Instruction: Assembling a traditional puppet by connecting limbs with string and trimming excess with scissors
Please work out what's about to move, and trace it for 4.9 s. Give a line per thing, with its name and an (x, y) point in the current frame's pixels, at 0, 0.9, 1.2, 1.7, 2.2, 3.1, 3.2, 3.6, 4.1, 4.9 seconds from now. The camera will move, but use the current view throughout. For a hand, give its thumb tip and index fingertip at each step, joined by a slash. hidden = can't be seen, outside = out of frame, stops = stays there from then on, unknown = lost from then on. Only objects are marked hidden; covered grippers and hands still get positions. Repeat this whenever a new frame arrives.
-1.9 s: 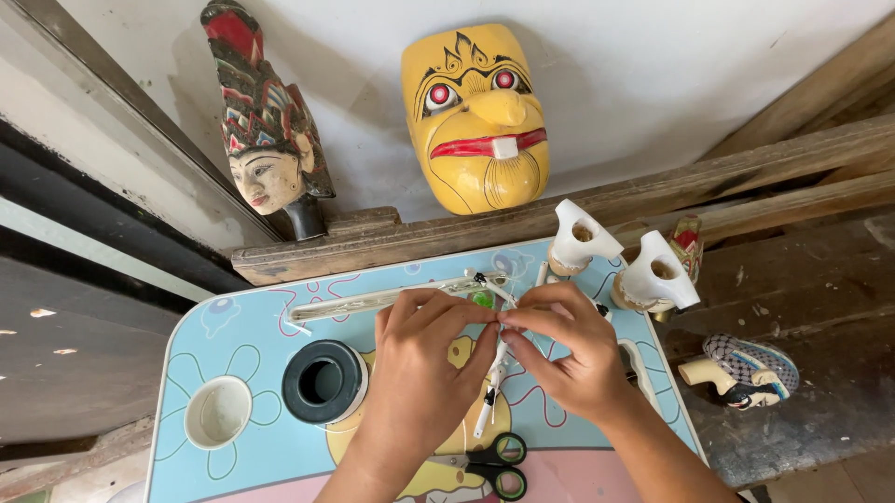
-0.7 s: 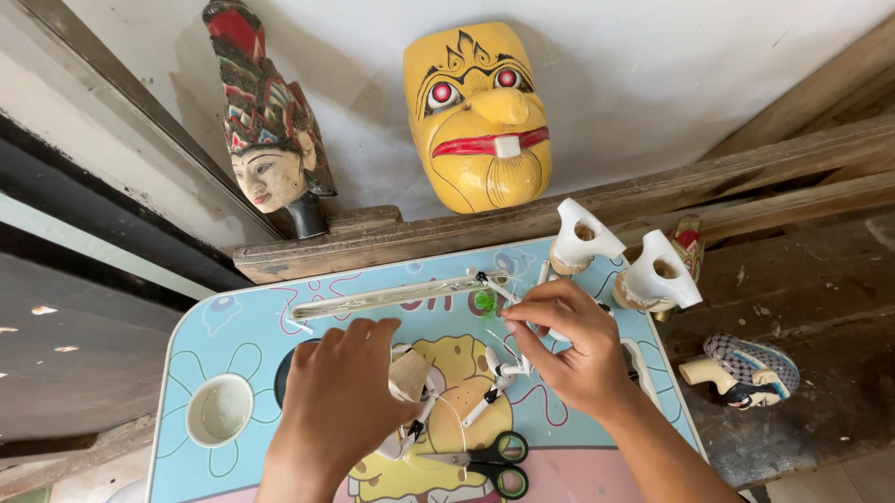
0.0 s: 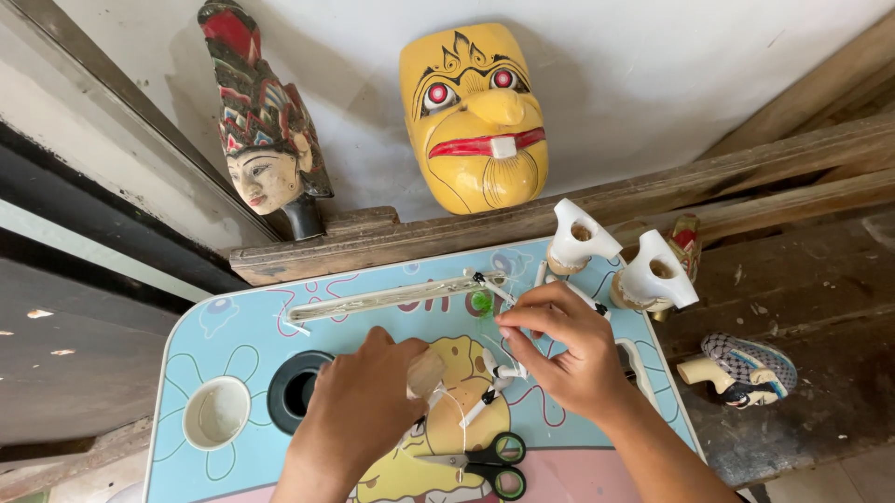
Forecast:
white wooden puppet torso: (421, 374) (446, 329) (437, 319) (439, 328) (444, 334) (446, 339) (446, 339) (447, 341) (452, 344) (457, 346)
left hand: (410, 399)/(425, 360) (449, 350)/(431, 300) (421, 349)/(417, 320) (469, 341)/(455, 298) (473, 342)/(465, 306) stops
right hand: (505, 327)/(498, 321) (504, 328)/(499, 320) (511, 320)/(506, 312) (517, 314)/(508, 305) (517, 319)/(510, 312) (508, 324)/(504, 323) stops

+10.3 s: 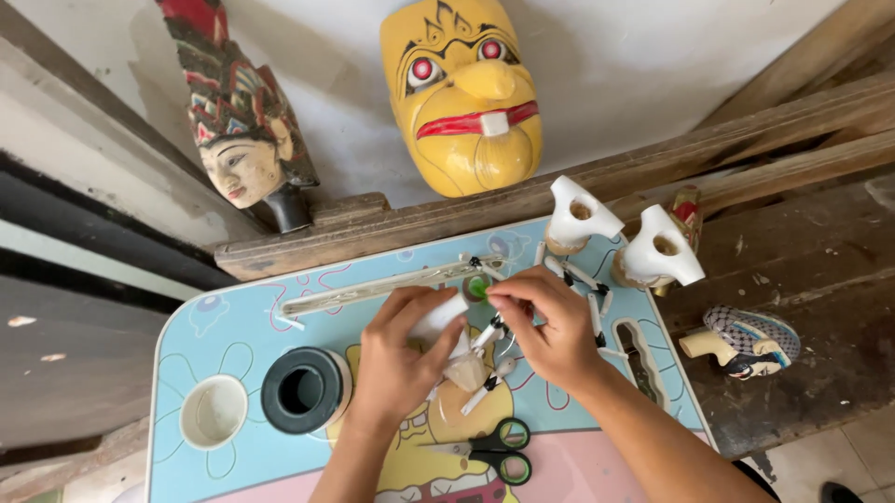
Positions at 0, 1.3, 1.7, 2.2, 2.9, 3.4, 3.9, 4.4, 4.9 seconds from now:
white wooden puppet torso: (447, 330) (433, 307) stops
right hand: (495, 299)/(492, 292) (491, 300)/(486, 303) (485, 305)/(482, 309) (488, 303)/(483, 310) (486, 305)/(478, 308) (496, 299)/(489, 302) (487, 303)/(481, 303) (475, 313)/(472, 307) (485, 304)/(478, 303)

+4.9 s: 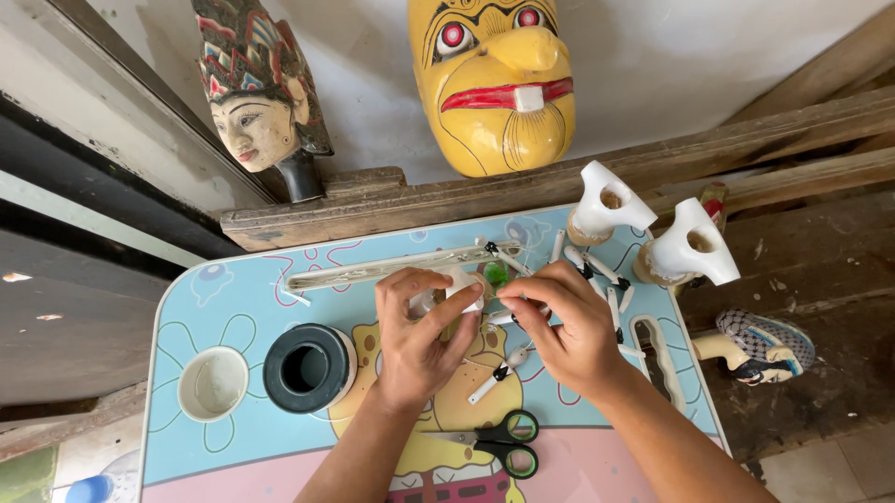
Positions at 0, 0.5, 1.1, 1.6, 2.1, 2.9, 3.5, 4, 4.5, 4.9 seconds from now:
left hand: (473, 301)/(479, 289) (474, 304)/(482, 292) (474, 306)/(483, 294) (476, 306)/(485, 294) (476, 306)/(485, 294) (478, 304)/(473, 292) (478, 303)/(473, 293) (486, 305)/(462, 294) stops
right hand: (511, 293)/(504, 291) (509, 294)/(500, 294) (509, 296)/(500, 296) (506, 293)/(498, 295) (505, 293)/(498, 292) (507, 317)/(500, 290) (499, 316)/(500, 305) (512, 300)/(497, 298) (508, 300)/(493, 305) (492, 318)/(497, 292)

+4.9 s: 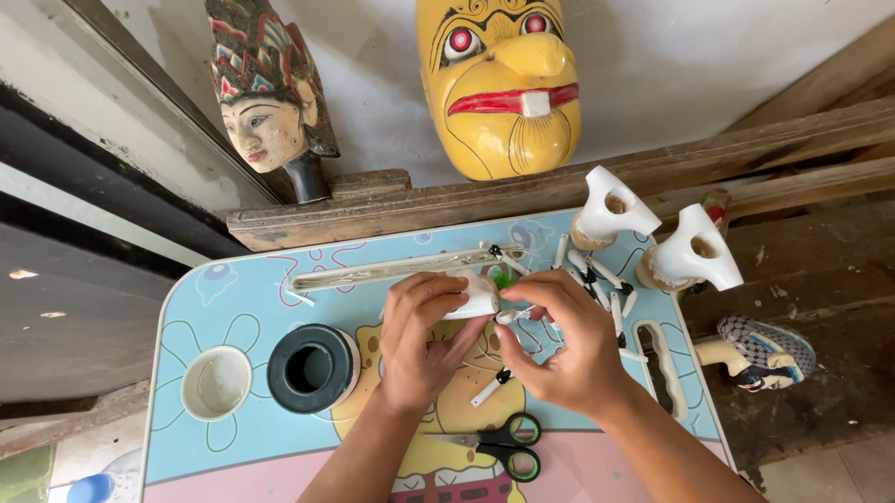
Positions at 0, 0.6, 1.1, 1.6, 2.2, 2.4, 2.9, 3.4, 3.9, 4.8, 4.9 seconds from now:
left hand: (490, 306)/(466, 295) (486, 306)/(465, 296) (489, 307)/(470, 297) (486, 306)/(474, 294) (487, 308)/(475, 295) (487, 306)/(472, 294) (487, 307)/(473, 297) (489, 308)/(459, 291) (490, 311)/(466, 292) (444, 312)/(459, 312) (444, 310)/(456, 315)
right hand: (497, 320)/(503, 295) (500, 315)/(502, 302) (509, 306)/(505, 302) (511, 301)/(499, 298) (513, 300)/(507, 296) (512, 300)/(507, 298) (511, 297)/(507, 295) (517, 299)/(503, 276) (517, 308)/(497, 287) (503, 320)/(483, 295) (503, 319)/(480, 295)

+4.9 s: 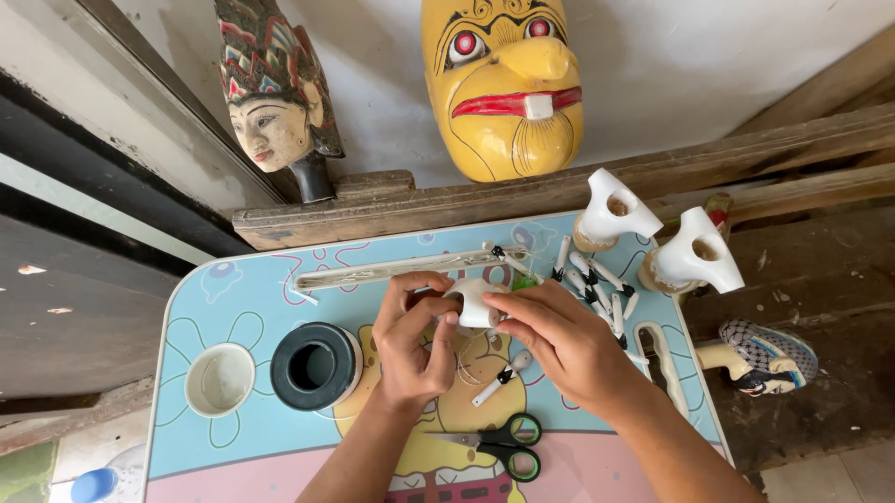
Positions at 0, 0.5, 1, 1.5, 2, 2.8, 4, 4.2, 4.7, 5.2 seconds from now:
left hand: (446, 309)/(458, 314) (446, 307)/(452, 319) (442, 304)/(448, 312) (439, 300)/(447, 307) (436, 297)/(442, 302) (435, 297)/(441, 301) (437, 298)/(442, 303) (439, 301)/(445, 306) (454, 313)/(454, 314) (436, 313)/(443, 312)
right hand: (505, 319)/(483, 295) (502, 322)/(482, 295) (499, 319)/(505, 280) (516, 327)/(509, 294) (548, 300)/(525, 290) (564, 285)/(547, 272) (488, 347)/(503, 278) (485, 339)/(501, 281) (482, 326)/(488, 299) (494, 318)/(495, 292)

